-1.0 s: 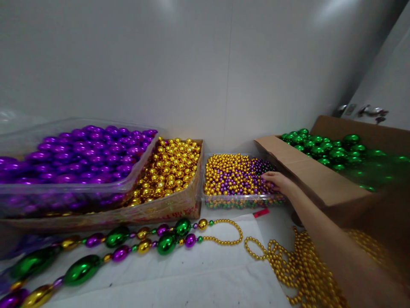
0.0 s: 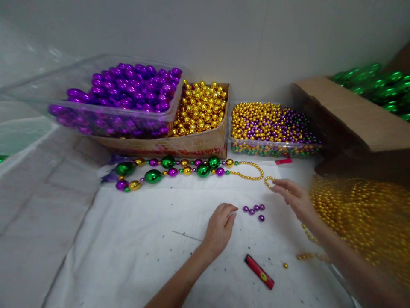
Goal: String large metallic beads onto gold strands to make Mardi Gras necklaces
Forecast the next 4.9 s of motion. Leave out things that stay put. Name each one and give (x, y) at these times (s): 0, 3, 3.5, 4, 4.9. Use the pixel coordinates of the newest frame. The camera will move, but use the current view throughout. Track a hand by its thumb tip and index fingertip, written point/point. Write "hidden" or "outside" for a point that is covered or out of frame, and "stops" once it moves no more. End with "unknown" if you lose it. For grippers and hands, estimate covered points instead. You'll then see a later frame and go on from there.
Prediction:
bunch of small gold beads: hidden (275, 121) (250, 186) (236, 207) hidden
left hand: (234, 214)/(240, 212) (233, 187)/(238, 188) (225, 183)/(235, 184) (211, 204)/(216, 202) (217, 209)/(218, 207)
right hand: (277, 186)/(273, 183) (273, 106)/(268, 108) (252, 175)/(244, 172) (236, 193)/(228, 194) (228, 205)/(226, 208)

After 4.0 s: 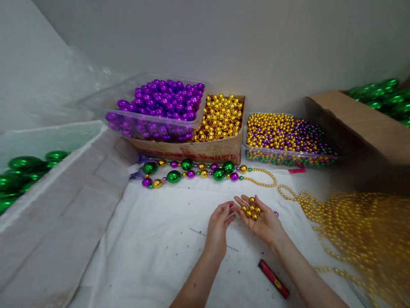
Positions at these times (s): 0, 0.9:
right hand: (252, 197)/(244, 197) (243, 208)/(241, 211)

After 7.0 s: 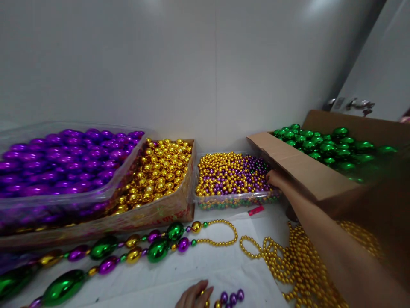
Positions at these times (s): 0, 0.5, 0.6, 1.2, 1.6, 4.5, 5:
bunch of small green beads: (273, 185) (274, 202) (266, 258) outside outside stops
right hand: (261, 175)/(262, 174) (268, 194)/(262, 199) (262, 244)/(256, 249) outside/(258, 292) outside (129, 196)/(135, 192) (215, 201)/(191, 196)

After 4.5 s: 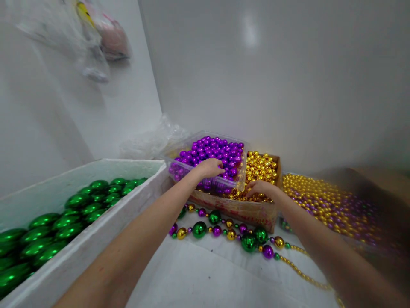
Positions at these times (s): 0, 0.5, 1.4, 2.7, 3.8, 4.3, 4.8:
bunch of large gold beads: hidden (324, 229) outside outside stops
left hand: (224, 171)/(224, 169) (252, 190)/(253, 188) (246, 263)/(253, 259) (197, 261)/(196, 253) (194, 256)/(194, 251) (234, 172)/(229, 171) (231, 179)/(227, 174)
right hand: (243, 185)/(244, 183) (353, 223)/(313, 207) outside unknown

